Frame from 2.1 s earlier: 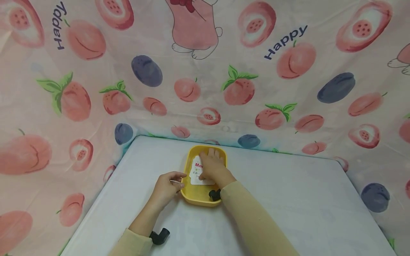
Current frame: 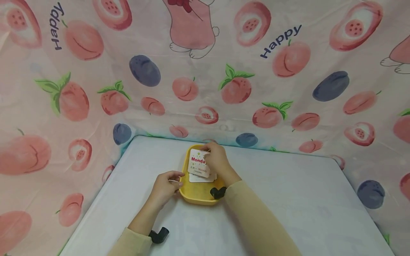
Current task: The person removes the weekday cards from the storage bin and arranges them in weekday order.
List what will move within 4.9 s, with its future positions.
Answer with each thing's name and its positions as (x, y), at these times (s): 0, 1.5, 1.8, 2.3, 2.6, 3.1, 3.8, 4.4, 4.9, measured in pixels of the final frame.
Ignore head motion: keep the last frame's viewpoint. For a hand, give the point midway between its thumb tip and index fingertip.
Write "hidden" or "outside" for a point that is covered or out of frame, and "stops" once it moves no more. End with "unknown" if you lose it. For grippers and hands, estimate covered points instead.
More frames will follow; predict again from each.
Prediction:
white Monday card: (199, 163) (228, 151) (237, 153) (242, 156) (240, 161) (238, 167) stops
right hand: (205, 152) (234, 139) (242, 141) (247, 145) (244, 150) (242, 156) stops

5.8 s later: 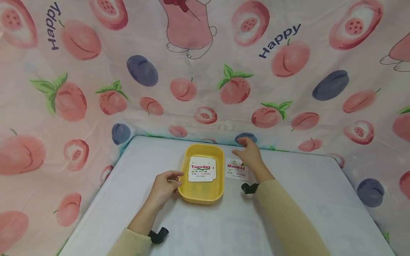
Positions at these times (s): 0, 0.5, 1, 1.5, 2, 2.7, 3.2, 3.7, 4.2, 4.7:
right hand: (236, 145) (226, 144) (216, 145) (204, 150) (198, 156) (196, 163) (196, 165) (197, 163) (198, 161) (200, 158)

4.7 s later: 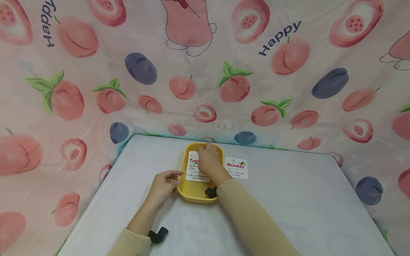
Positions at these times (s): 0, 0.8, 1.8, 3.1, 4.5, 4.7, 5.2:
white Tuesday card: (199, 164) (198, 162) (201, 162) (231, 161) (263, 171) stops
right hand: (200, 157) (201, 152) (207, 149) (239, 148) (269, 159) stops

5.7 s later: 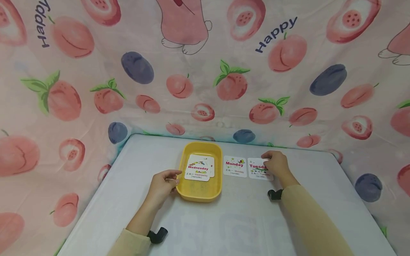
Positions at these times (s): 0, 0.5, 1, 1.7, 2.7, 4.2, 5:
right hand: (264, 160) (264, 160) (265, 159) (258, 151) (235, 148) (196, 151) (194, 162)

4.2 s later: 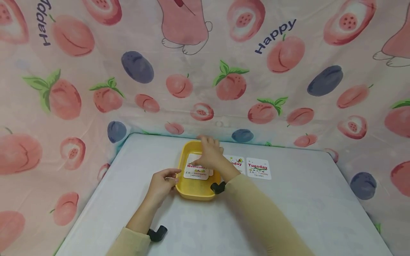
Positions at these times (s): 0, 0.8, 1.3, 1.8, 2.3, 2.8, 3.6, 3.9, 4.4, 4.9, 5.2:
white Wednesday card: (197, 167) (197, 167) (197, 166) (197, 164) (197, 161) (197, 160) (197, 159) (196, 159) (200, 157) (207, 156) (215, 156)
right hand: (195, 150) (193, 161) (194, 162) (194, 160) (196, 157) (197, 153) (197, 152) (199, 151) (203, 147) (212, 145) (219, 144)

